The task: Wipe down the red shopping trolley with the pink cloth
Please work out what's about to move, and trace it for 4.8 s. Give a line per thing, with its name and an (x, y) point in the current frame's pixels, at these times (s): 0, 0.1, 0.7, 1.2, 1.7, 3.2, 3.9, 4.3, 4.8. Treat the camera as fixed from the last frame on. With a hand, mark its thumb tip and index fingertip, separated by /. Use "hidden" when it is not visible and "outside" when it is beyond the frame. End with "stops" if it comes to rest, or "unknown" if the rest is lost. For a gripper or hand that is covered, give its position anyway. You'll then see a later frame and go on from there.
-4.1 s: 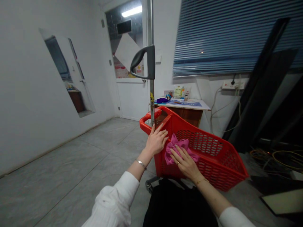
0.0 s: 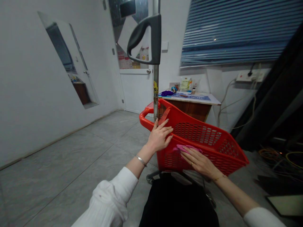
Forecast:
red shopping trolley: (192, 140) (192, 139) (192, 140) (190, 138) (188, 137) (182, 138) (178, 139) (176, 140) (177, 141)
pink cloth: (186, 150) (187, 150) (185, 149) (181, 149) (187, 155) (198, 152) (190, 139) (182, 139) (185, 146)
left hand: (172, 136)/(175, 130) (172, 136)/(175, 130) (171, 136)/(175, 132) (167, 135)/(171, 132) (164, 134)/(169, 132) (184, 139)/(188, 133) (179, 142)/(182, 134) (169, 134)/(167, 130) (170, 135)/(170, 132)
right hand: (189, 159)/(179, 155) (187, 159)/(178, 155) (184, 157)/(175, 154) (180, 158)/(172, 154) (192, 165)/(183, 163) (196, 156)/(206, 149) (188, 140)/(189, 133) (183, 139)/(184, 134) (188, 141)/(187, 143)

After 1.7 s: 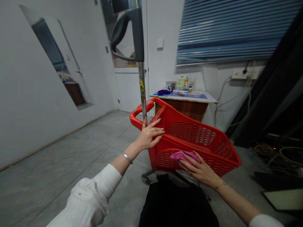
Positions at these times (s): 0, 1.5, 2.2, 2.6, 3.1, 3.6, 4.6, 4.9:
red shopping trolley: (186, 139) (180, 140) (176, 140) (173, 142) (174, 143) (182, 147) (179, 144) (181, 146)
pink cloth: (185, 157) (196, 154) (188, 140) (179, 140) (182, 148) (177, 147) (178, 141) (182, 147)
left hand: (161, 136)/(166, 134) (182, 141)/(185, 134) (176, 143)/(179, 135) (165, 136)/(164, 131) (167, 137)/(167, 133) (169, 136)/(169, 130) (171, 136)/(172, 132) (170, 137)/(172, 134)
right hand: (191, 168)/(181, 166) (194, 158)/(204, 151) (186, 142)/(187, 134) (180, 140)/(181, 135) (186, 142)/(185, 144) (179, 143)/(179, 139) (180, 140)/(181, 137) (183, 143)/(183, 141)

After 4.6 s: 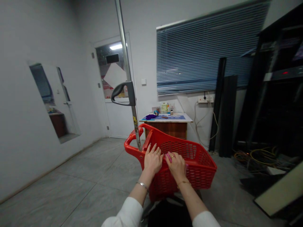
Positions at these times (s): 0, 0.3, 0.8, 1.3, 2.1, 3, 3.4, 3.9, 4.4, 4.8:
pink cloth: (169, 157) (173, 162) (180, 167) (175, 164) (180, 162) (171, 160) (171, 158) (175, 160) (197, 165) (169, 159)
right hand: (171, 156)/(171, 153) (173, 158)/(174, 157) (179, 164)/(180, 160) (175, 163)/(176, 158) (179, 159)/(180, 158) (172, 161)/(172, 155) (171, 160)/(171, 154) (175, 159)/(176, 156) (196, 164)/(196, 159) (169, 160)/(170, 154)

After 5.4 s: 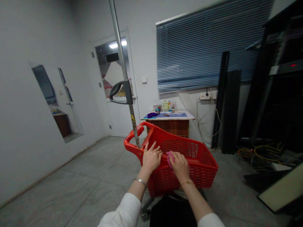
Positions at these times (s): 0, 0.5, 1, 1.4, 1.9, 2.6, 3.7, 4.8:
pink cloth: (170, 157) (171, 156) (179, 156) (183, 158) (177, 158) (191, 159) (180, 160) (196, 162)
right hand: (172, 156)/(172, 152) (170, 156)/(173, 151) (179, 155)/(179, 152) (183, 157)/(183, 153) (177, 156)/(176, 153) (189, 157)/(189, 155) (180, 158)/(180, 155) (196, 158)/(197, 157)

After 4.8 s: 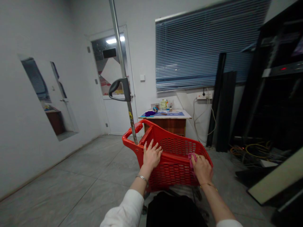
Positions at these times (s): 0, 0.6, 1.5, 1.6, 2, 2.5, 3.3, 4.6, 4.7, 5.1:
pink cloth: (193, 160) (184, 156) (192, 157) (184, 155) (188, 155) (170, 154) (185, 156) (186, 157) (193, 158) (168, 154)
right hand: (192, 156)/(193, 155) (184, 155)/(185, 153) (190, 155)/(191, 153) (182, 153)/(183, 152) (187, 156)/(187, 152) (172, 154)/(172, 150) (184, 156)/(185, 151) (185, 157)/(186, 151) (191, 157)/(192, 152) (168, 154)/(168, 149)

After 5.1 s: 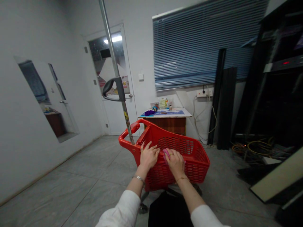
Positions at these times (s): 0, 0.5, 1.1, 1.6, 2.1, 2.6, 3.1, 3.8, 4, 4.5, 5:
pink cloth: (167, 154) (172, 155) (191, 155) (188, 157) (166, 155) (202, 164) (184, 169) (178, 167) (173, 168) (170, 171) (165, 163)
left hand: (158, 150)/(161, 149) (159, 149)/(161, 150) (160, 150)/(162, 150) (159, 149)/(161, 150) (158, 150)/(160, 150) (159, 149)/(161, 149) (161, 147)/(158, 142) unknown
right hand: (167, 154)/(167, 149) (174, 154)/(174, 150) (188, 155)/(189, 152) (188, 156)/(188, 152) (166, 154)/(166, 149) (201, 161)/(200, 157) (184, 166)/(183, 161) (175, 171)/(176, 160) (175, 172)/(172, 162) (171, 173)/(170, 164) (169, 163)/(167, 154)

